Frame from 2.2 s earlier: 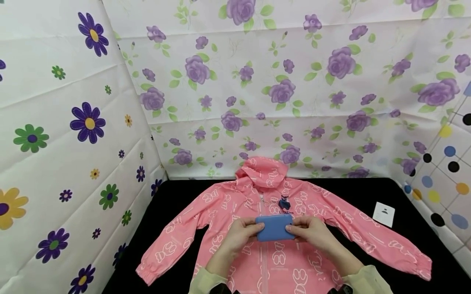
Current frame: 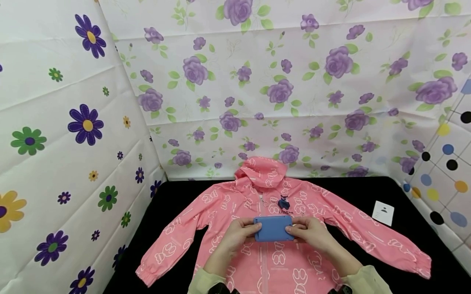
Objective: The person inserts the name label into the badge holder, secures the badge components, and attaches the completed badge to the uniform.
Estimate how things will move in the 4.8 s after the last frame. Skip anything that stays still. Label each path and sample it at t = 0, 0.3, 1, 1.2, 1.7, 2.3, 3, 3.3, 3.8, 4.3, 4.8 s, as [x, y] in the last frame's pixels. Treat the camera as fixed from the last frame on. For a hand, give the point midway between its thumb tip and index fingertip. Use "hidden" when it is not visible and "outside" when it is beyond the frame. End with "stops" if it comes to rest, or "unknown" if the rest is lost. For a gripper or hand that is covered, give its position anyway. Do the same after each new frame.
blue badge holder frame with clear window: [272, 229] [272, 229] [271, 229] [271, 229] [270, 229] [258, 230] [254, 223] [257, 221] stops
solid blue badge back cover: [275, 229] [275, 229] [274, 229] [275, 229] [275, 229] [285, 233] [292, 236] stops
left hand: [259, 221] [259, 222] [259, 222] [258, 222] [257, 221] [245, 220] [241, 216] [244, 214] [248, 215] stops
right hand: [283, 224] [284, 224] [283, 224] [283, 225] [284, 226] [292, 230] [298, 230] [299, 229] [300, 229] [303, 228] [305, 230]

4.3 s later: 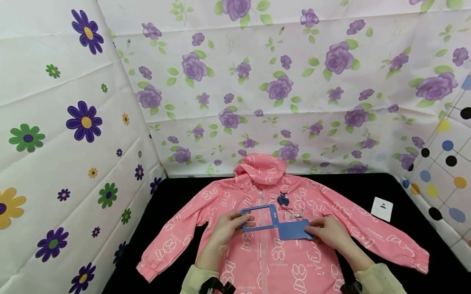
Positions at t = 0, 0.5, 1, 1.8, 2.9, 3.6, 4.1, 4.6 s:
right hand: [302, 224] [304, 226] [303, 226] [335, 207] [381, 207] [377, 210] stops

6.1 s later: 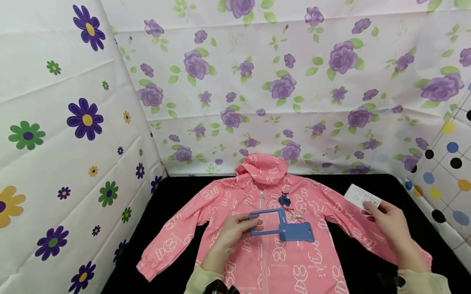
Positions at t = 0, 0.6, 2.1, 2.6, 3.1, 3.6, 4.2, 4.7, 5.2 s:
blue badge holder frame with clear window: [267, 221] [268, 222] [273, 227] [277, 229] stops
white name label card: [362, 198] [312, 212] [286, 226] [280, 229] [278, 228] stops
left hand: [255, 215] [255, 216] [261, 220] [264, 222] stops
right hand: [359, 200] [312, 207] [288, 220] [283, 223] [285, 221] [285, 226] stops

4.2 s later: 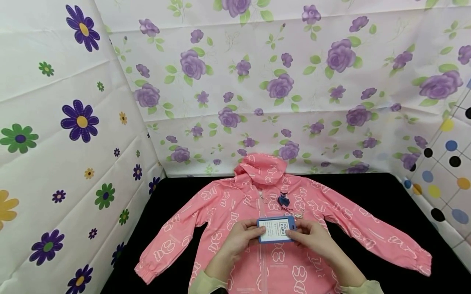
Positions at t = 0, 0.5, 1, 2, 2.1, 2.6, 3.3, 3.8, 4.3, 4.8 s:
blue badge holder frame with clear window: [276, 229] [277, 230] [277, 230] [271, 225] [269, 224] [267, 223] stops
white name label card: [274, 229] [275, 230] [274, 230] [269, 225] [268, 224] [266, 223] stops
left hand: [263, 223] [263, 223] [262, 224] [257, 219] [256, 219] [254, 217] stops
right hand: [284, 228] [284, 229] [284, 229] [295, 218] [298, 216] [305, 215] [304, 220] [304, 221] [303, 223] [302, 227]

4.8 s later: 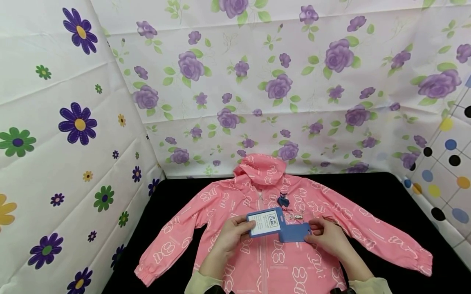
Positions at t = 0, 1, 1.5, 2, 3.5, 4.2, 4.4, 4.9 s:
solid blue badge back cover: [296, 233] [296, 233] [295, 233] [296, 232] [298, 219] [307, 205] [305, 206] [296, 216]
right hand: [302, 227] [301, 229] [302, 228] [302, 228] [304, 215] [316, 203] [314, 202] [306, 209]

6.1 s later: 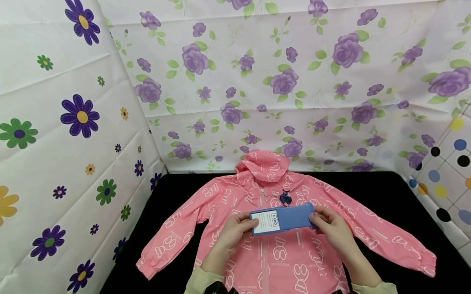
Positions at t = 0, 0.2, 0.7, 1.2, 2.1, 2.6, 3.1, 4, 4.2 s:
blue badge holder frame with clear window: [269, 220] [269, 220] [271, 222] [273, 223] [276, 223] [278, 226] stops
solid blue badge back cover: [296, 216] [296, 216] [292, 219] [289, 221] [284, 222] [280, 226] stops
right hand: [306, 210] [305, 210] [301, 211] [300, 212] [296, 215] [294, 221] stops

